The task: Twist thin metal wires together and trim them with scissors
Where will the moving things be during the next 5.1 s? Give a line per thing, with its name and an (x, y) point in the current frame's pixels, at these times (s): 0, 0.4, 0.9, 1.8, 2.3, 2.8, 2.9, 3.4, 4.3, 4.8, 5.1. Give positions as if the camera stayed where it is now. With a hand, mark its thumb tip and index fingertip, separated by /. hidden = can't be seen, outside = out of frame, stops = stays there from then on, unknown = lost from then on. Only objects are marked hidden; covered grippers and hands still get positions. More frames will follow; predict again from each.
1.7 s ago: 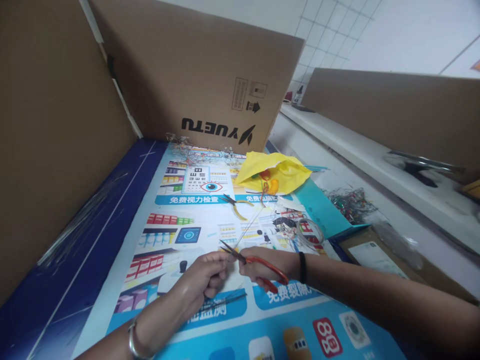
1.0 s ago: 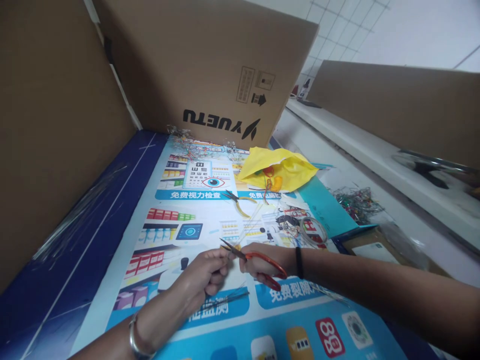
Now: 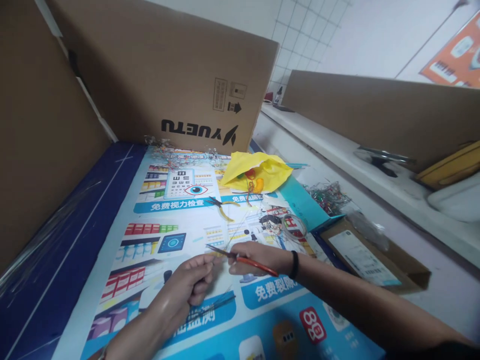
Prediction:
red-handled scissors: (243, 260) (267, 224) (272, 229) stops
bunch of thin metal wires: (224, 250) (209, 248) (210, 243) (206, 244) (208, 242) (206, 239) (205, 238) (203, 239) (205, 236) (201, 240) (202, 239)
left hand: (216, 262)/(219, 261) (205, 253)/(209, 251) (204, 250)/(207, 247) (200, 250)/(204, 245) (201, 248)/(205, 242) (192, 240)/(194, 235) (191, 240)/(193, 235) (197, 242)/(199, 246) (204, 248)/(210, 251) stops
right hand: (235, 270)/(238, 266) (270, 226)/(270, 221) (231, 232)/(245, 227) (252, 239)/(252, 232) (249, 238)/(250, 229) (231, 234)/(224, 230) (220, 235)/(214, 233) (205, 244)/(202, 247) (202, 245)/(201, 249) (200, 246)/(199, 243) (202, 238)/(199, 238)

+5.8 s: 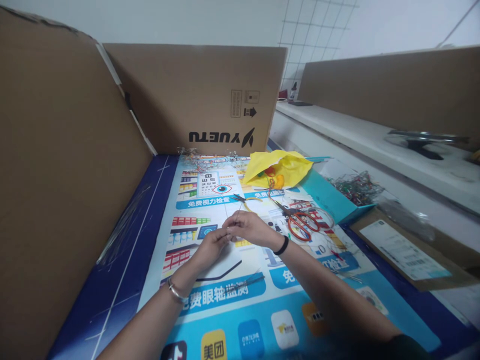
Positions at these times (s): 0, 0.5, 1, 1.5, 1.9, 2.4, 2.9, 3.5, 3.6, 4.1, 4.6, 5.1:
red-handled scissors: (293, 219) (293, 219) (293, 219) (293, 219) (293, 219) (293, 219) (292, 219) (290, 215) (295, 214) (302, 220) (272, 249) (270, 249)
bunch of thin metal wires: (227, 226) (228, 224) (227, 224) (224, 224) (225, 222) (232, 220) (234, 221) (240, 226) (241, 226) (240, 225) (243, 233) (245, 239)
left hand: (233, 235)/(238, 239) (231, 234)/(236, 233) (231, 234)/(235, 235) (232, 235)/(235, 235) (230, 234)/(235, 228) (232, 235)/(237, 240) (233, 236)/(236, 242) (228, 238)/(235, 236) (231, 237)/(237, 238) (235, 236)/(239, 241) (242, 241)/(245, 248) (246, 245)/(247, 252)
right hand: (229, 230)/(223, 230) (228, 226)/(230, 234) (226, 228)/(224, 228) (226, 226)/(222, 227) (227, 227)/(224, 229) (228, 230)/(227, 233) (305, 218)/(303, 224) (297, 221)/(293, 211) (296, 217)/(294, 208) (300, 220)/(294, 208) (260, 250)/(263, 248) (258, 250)/(261, 249)

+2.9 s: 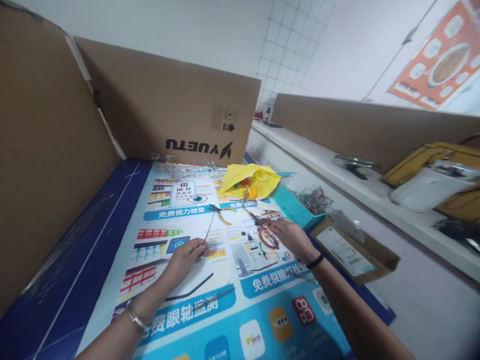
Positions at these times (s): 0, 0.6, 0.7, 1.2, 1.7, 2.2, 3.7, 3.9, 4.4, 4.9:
red-handled scissors: (263, 228) (262, 225) (266, 223) (271, 229) (242, 257) (240, 257) (235, 253) (235, 254) (271, 225) (277, 228)
bunch of thin metal wires: (209, 231) (215, 236) (215, 236) (215, 236) (217, 243) (219, 249) (218, 253) (217, 256) (205, 239) (201, 236)
left hand: (207, 247)/(209, 253) (202, 249)/(209, 247) (204, 248)/(210, 249) (208, 246)/(212, 252) (215, 252)/(218, 258) (219, 255)/(220, 263) (218, 264)/(219, 266) (218, 266)/(219, 268) (207, 246)/(209, 249) (204, 242)/(205, 245)
right hand: (275, 227)/(273, 233) (268, 230)/(265, 221) (267, 227)/(266, 217) (270, 229)/(266, 218) (233, 259)/(235, 258) (230, 260)/(233, 259) (233, 267)/(236, 265) (233, 268)/(236, 266) (271, 229)/(270, 224) (255, 237)/(257, 240)

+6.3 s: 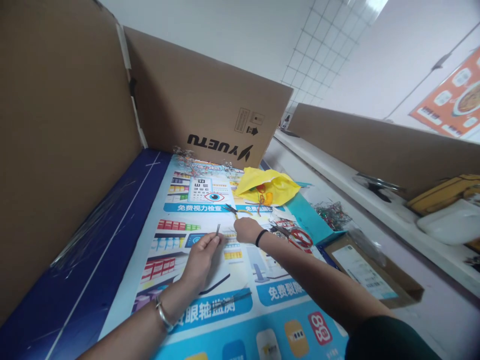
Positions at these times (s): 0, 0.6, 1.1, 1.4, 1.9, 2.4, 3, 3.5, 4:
bunch of thin metal wires: (217, 231) (220, 237) (223, 236) (219, 235) (224, 241) (225, 236) (228, 241) (230, 239) (230, 256)
left hand: (220, 237)/(222, 236) (222, 241)/(225, 241) (224, 243)/(227, 240) (222, 240)/(225, 240) (224, 242)/(225, 246) (230, 245)/(229, 250) (233, 247)/(231, 256) (231, 248)/(230, 259) (225, 260)/(229, 265)
right hand: (240, 236)/(237, 231) (228, 243)/(226, 246) (227, 244)/(225, 249) (229, 244)/(223, 245) (233, 239)/(228, 240) (232, 239)/(228, 239) (229, 242)/(230, 246) (231, 242)/(231, 247) (233, 259)/(233, 261)

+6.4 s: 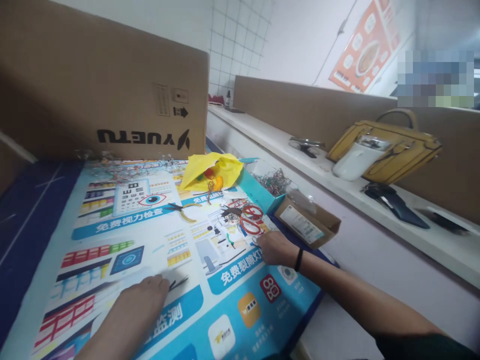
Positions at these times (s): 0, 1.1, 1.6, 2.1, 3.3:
red-handled scissors: (246, 216) (246, 216) (246, 216) (246, 216) (243, 227)
left hand: (156, 298)/(168, 292) (159, 307)/(174, 298) stops
right hand: (264, 252)/(263, 251) (213, 209)/(217, 212) (206, 205)/(210, 205) unknown

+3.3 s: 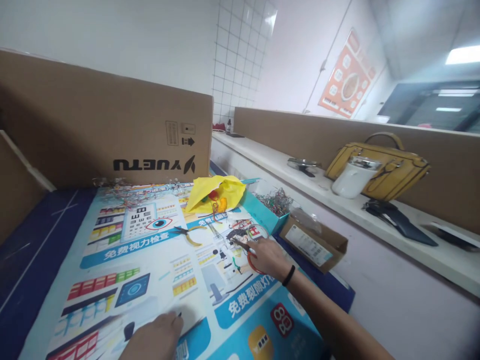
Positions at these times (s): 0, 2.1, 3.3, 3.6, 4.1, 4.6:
red-handled scissors: (250, 251) (250, 253) (268, 264) (274, 268) (273, 256) (254, 273)
left hand: (165, 347)/(180, 324) (167, 344)/(181, 325) (184, 344)/(184, 323) (182, 340)/(184, 326) (173, 347)/(185, 326) (173, 349)/(185, 325)
right hand: (253, 255)/(251, 248) (255, 256)/(252, 250) (270, 267)/(267, 259) (278, 273)/(274, 261) (277, 262)/(273, 252) (258, 276)/(250, 263)

